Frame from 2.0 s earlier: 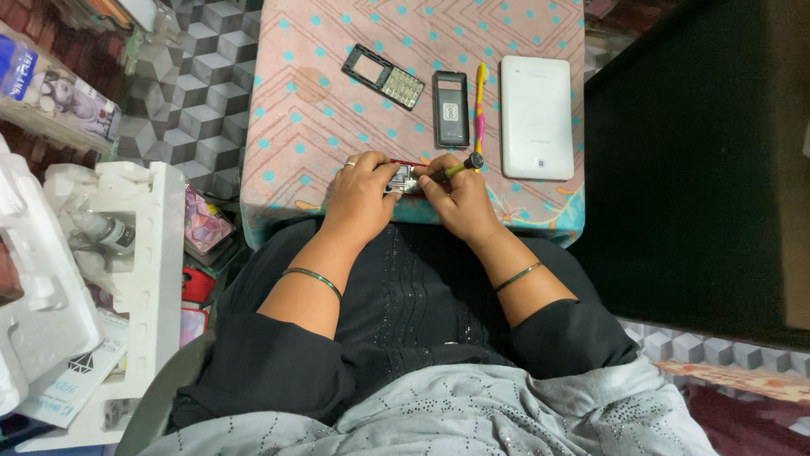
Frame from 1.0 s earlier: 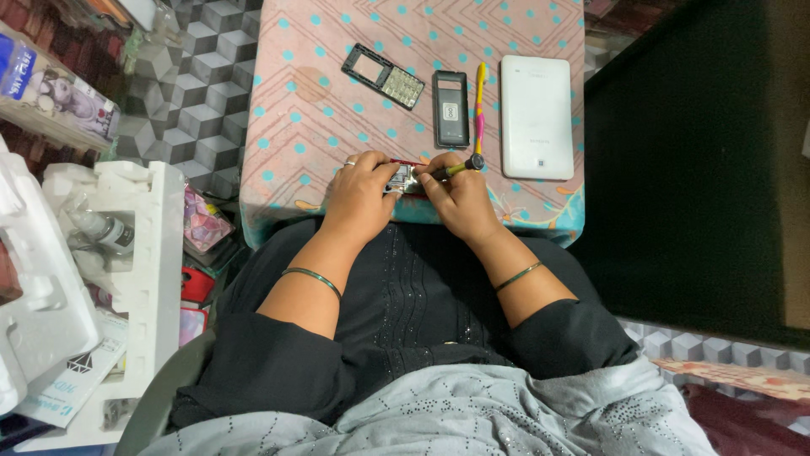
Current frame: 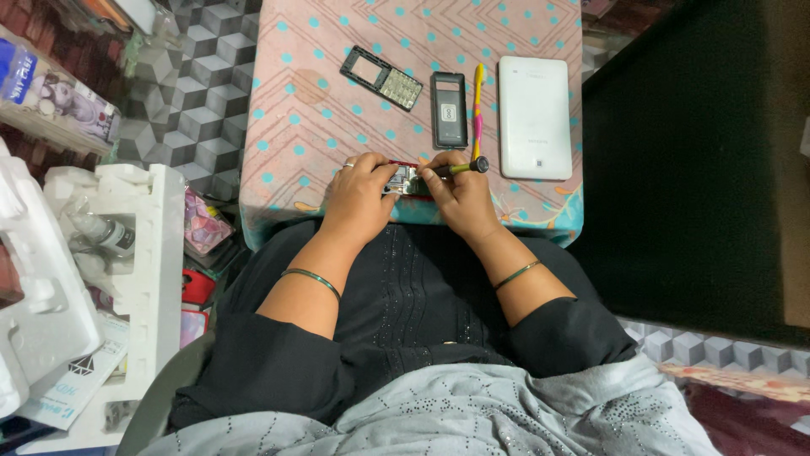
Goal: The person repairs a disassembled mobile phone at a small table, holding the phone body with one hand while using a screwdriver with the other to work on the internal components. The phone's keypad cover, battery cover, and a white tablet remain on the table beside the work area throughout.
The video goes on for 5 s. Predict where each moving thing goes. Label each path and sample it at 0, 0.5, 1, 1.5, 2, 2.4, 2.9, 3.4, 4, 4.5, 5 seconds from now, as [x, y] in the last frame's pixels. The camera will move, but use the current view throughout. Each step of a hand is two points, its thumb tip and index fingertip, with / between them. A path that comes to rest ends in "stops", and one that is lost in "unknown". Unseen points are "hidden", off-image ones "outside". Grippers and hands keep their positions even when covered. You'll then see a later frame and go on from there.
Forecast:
yellow and black screwdriver: [456, 168] [453, 169] [451, 169] [456, 165] [455, 166] [457, 165] [457, 165] [456, 167] [455, 166] [469, 163] [501, 158]
right hand: [424, 172]/[431, 169] [425, 173]/[431, 168] [424, 171]/[430, 166] [425, 169]/[433, 165] [425, 169]/[434, 167] [425, 170]/[433, 168] [426, 172]/[433, 170] [423, 176]/[429, 172] [423, 176]/[428, 173] [435, 161]/[438, 159] [468, 144]/[477, 133]

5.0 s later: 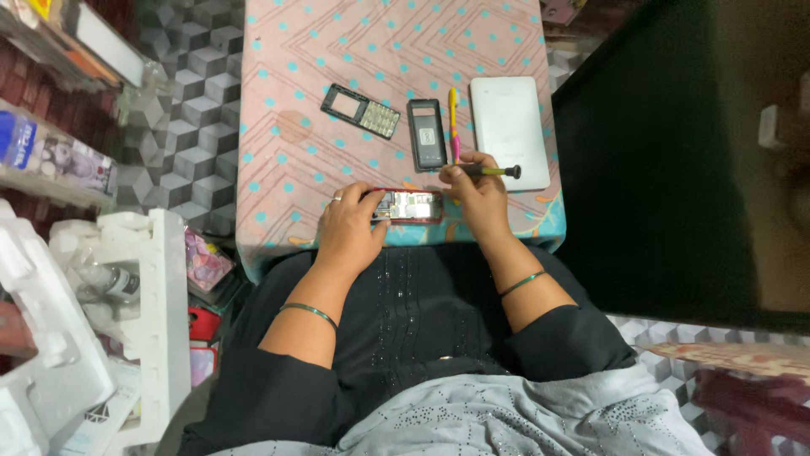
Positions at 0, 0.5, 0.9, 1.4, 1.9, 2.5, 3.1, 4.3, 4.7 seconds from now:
yellow and black screwdriver: [485, 171] [450, 197] [439, 204] [440, 203] [447, 214] [444, 211] [455, 195] [437, 214] [435, 215]
right hand: [452, 162]/[460, 150] [424, 203]/[427, 197] [417, 209]/[420, 200] [419, 209]/[422, 199] [424, 210]/[426, 196] [417, 212]/[418, 200] [423, 198]/[426, 190] [413, 214]/[418, 208] [411, 218]/[413, 210]

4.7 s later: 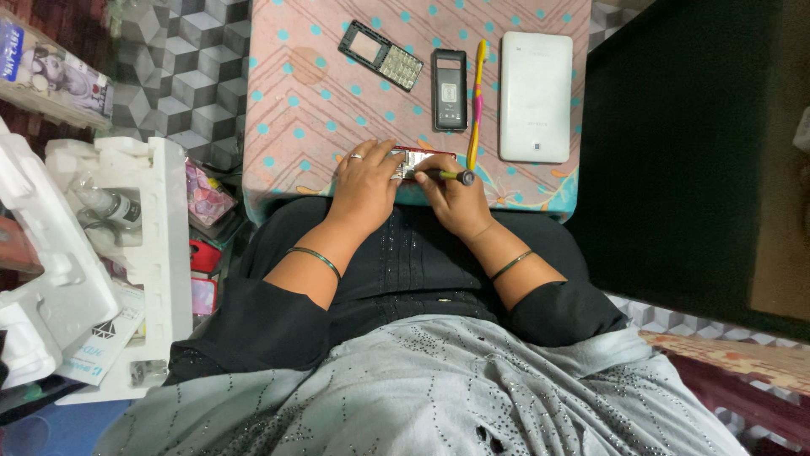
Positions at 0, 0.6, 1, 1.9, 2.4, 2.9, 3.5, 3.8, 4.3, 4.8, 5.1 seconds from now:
yellow and black screwdriver: [444, 175] [446, 175] [467, 167] [459, 169] [466, 165] [464, 163] [464, 162] [464, 162] [477, 161] stops
right hand: [420, 175]/[423, 167] [422, 175]/[425, 166] [437, 164]/[443, 154] [429, 168]/[434, 160] [436, 167]/[440, 160] [436, 168]/[440, 162] [437, 167]/[441, 163] [438, 167]/[443, 167] [446, 160]/[451, 154] [439, 163]/[443, 157] [441, 163]/[444, 158]

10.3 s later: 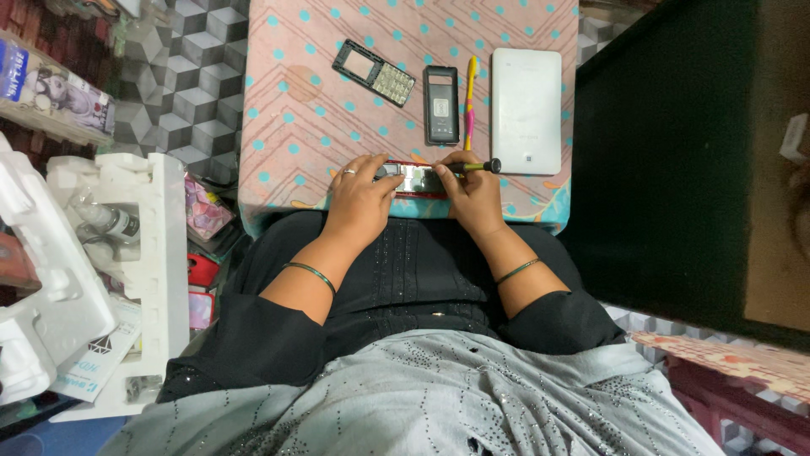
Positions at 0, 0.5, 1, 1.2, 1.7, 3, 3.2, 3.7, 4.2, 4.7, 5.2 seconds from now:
yellow and black screwdriver: [468, 167] [471, 165] [472, 163] [471, 162] [469, 165] [481, 161] [488, 158] [498, 157] [482, 163] [475, 168] [475, 168]
right hand: [439, 167]/[445, 165] [440, 165]/[447, 163] [441, 164]/[447, 165] [441, 165]/[446, 165] [440, 166]/[445, 164] [450, 162]/[454, 162] [459, 159]/[460, 159] [468, 154]/[471, 152] [448, 169]/[451, 167] stops

